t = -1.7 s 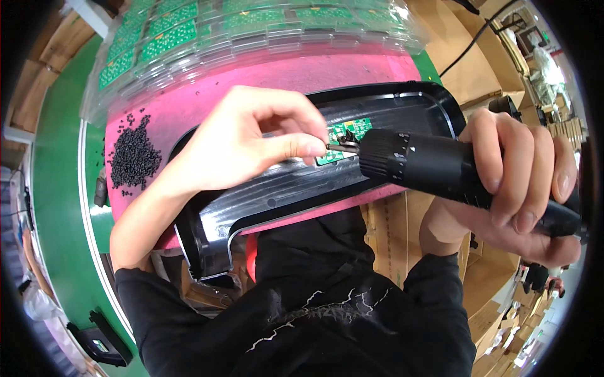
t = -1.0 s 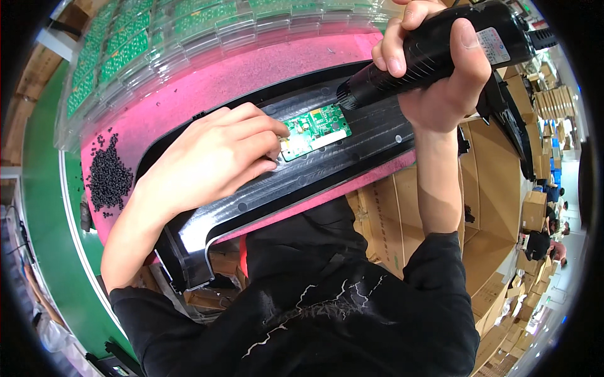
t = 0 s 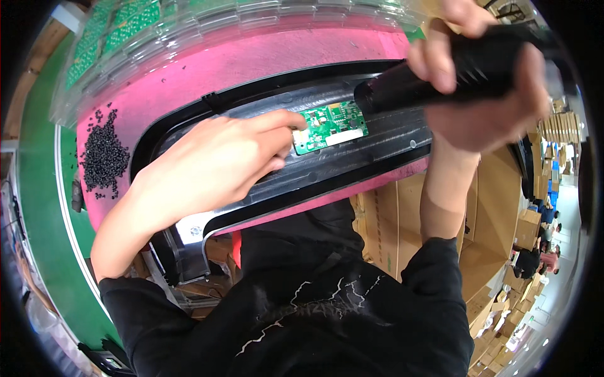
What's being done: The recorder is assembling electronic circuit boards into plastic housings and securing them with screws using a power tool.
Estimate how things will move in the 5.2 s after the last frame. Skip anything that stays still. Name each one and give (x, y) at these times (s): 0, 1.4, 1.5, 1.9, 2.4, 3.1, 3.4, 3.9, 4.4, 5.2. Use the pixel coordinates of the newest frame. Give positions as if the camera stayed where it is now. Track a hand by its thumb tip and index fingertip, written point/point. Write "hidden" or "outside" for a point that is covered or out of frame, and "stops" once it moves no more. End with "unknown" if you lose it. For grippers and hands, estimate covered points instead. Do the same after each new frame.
black electric screwdriver: (453, 71) (443, 110) (437, 111) (450, 76) (439, 58) (459, 99) (456, 125) (451, 110) (452, 92) (457, 148)
left hand: (272, 165)/(266, 156) (301, 136)/(313, 141) (291, 143)/(301, 135) (278, 82)/(282, 74) (272, 91)/(277, 80) (289, 139)/(280, 120) (296, 148)/(285, 125) (288, 112)/(265, 116) (291, 127)/(277, 115) (297, 160)/(298, 143)

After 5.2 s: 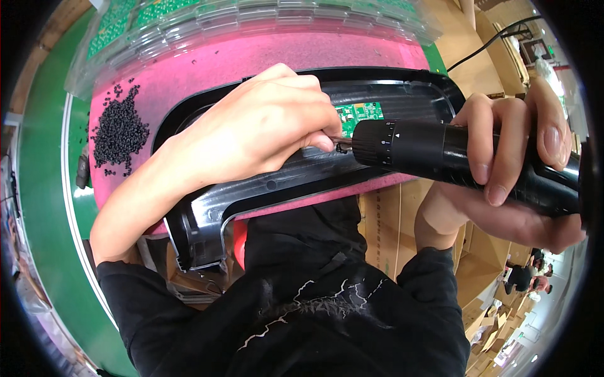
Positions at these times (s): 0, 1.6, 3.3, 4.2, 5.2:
black electric screwdriver: (458, 156) (477, 103) (406, 48) stops
black plastic housing with circuit board: (302, 156) (302, 156) (27, 216) (43, 247) (43, 247)
black plastic housing: hidden hidden (510, 142) (448, 142) (330, 156)
left hand: (321, 150)/(324, 132) (201, 302)/(230, 311) (45, 263)/(43, 254) (147, 37)/outside outside
right hand: (549, 278)/(546, 178) (558, 124)/(481, 70) (515, 159)/(523, 153) (450, 185)/(456, 180) (281, 214)/(281, 196)

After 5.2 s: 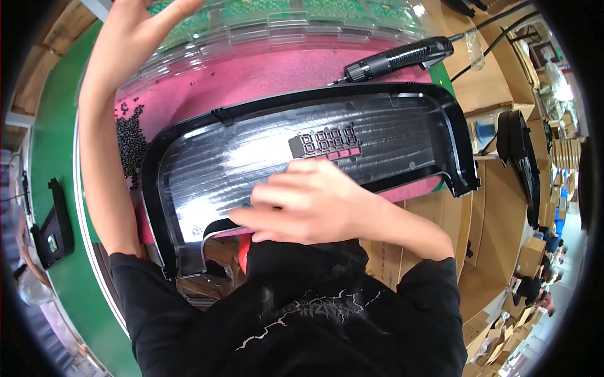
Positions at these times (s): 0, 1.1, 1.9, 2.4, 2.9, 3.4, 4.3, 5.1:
black electric screwdriver: (396, 59) (396, 59) (396, 59) (396, 59) (400, 57) (400, 42) (449, 169) (464, 98)
black plastic housing: (297, 151) (297, 151) (297, 151) (265, 166) (284, 175) stops
green circuit board: hidden (322, 136) (320, 146) stops
left hand: (224, 9)/outside (274, 162)/(281, 119) (278, 171)/(283, 128) (170, 73)/(167, 67) (137, 98)/(132, 84) (134, 105)/(135, 102) (289, 140)/(290, 118) (278, 136)/(286, 122)
right hand: (265, 228)/(262, 212) (357, 153)/(351, 110) (357, 160)/(349, 118) (418, 95)/(426, 70) (437, 43)/(436, 29) (405, 15)/(395, 4) unknown

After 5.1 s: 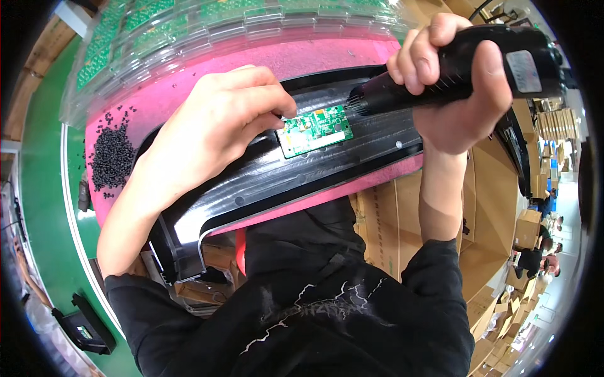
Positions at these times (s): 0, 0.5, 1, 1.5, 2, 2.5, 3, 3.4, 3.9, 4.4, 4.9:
black electric screwdriver: (453, 71) (432, 62) (430, 67) (441, 125) (430, 115) (415, 72) (391, 42) (416, 79) (436, 118) (428, 107) (430, 106)
left hand: (277, 121)/(285, 106) (276, 155)/(272, 140) (272, 153)/(269, 143) (302, 137)/(296, 125) (299, 127)/(301, 114) (263, 88)/(257, 81) (252, 128)/(256, 115) (260, 126)/(256, 115) (295, 130)/(294, 119) (289, 93)/(266, 97) (284, 97)/(271, 89)
right hand: (507, 61)/(439, 37) (452, 30)/(397, 26) (483, 53)/(427, 30) (567, 166)/(535, 91) (557, 177)/(536, 98) (495, 69)/(370, 22) (390, 4)/(291, 27) (502, 74)/(372, 21) (563, 187)/(505, 77) (471, 113)/(346, 69) (514, 142)/(376, 75)

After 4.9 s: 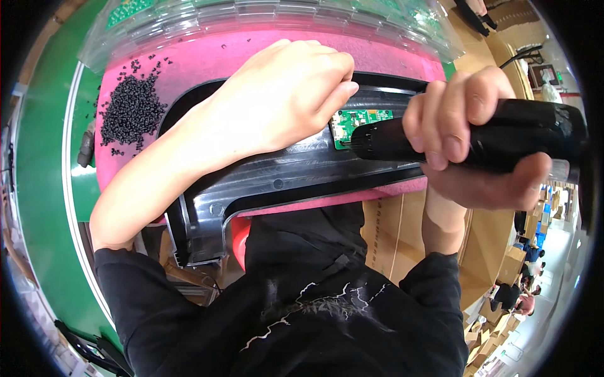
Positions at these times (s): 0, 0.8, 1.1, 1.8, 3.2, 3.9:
black electric screwdriver: (467, 135) (481, 159) (493, 156) (512, 148) (448, 56) (437, 65)
black plastic housing: (307, 160) (307, 160) (307, 160) (319, 158) (310, 142) hidden
left hand: (352, 90)/(338, 79) (337, 117)/(337, 105) (358, 133)/(358, 120) (330, 103)/(351, 66) (222, 89)/(235, 71) unknown
right hand: (557, 195)/(480, 110) (562, 236)/(516, 137) (574, 246)/(565, 162) (564, 196)/(536, 127) (505, 62)/(488, 57) (536, 183)/(542, 184)

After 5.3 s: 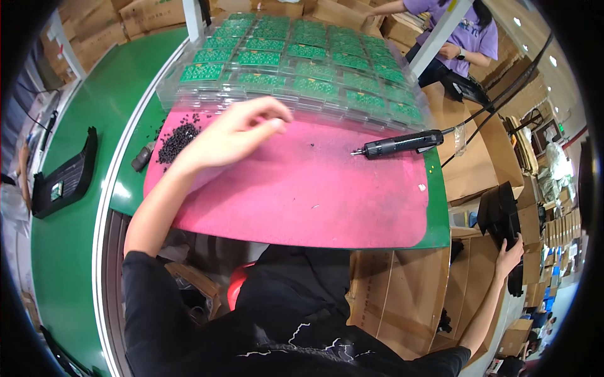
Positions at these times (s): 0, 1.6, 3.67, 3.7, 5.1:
black plastic housing: (504, 226) (324, 219) (330, 214) stops
green circuit board: hidden hidden (337, 72) (345, 84) (351, 198)
left hand: (278, 125)/(285, 121) (278, 171)/(291, 162) (317, 153)/(310, 103) (321, 156)/(316, 100) (320, 214)/(326, 182)
right hand: (510, 239)/(518, 235) (321, 225)/(317, 198) (340, 70)/(352, 25) (352, 87)/(362, 36) (370, 215)/(374, 184)

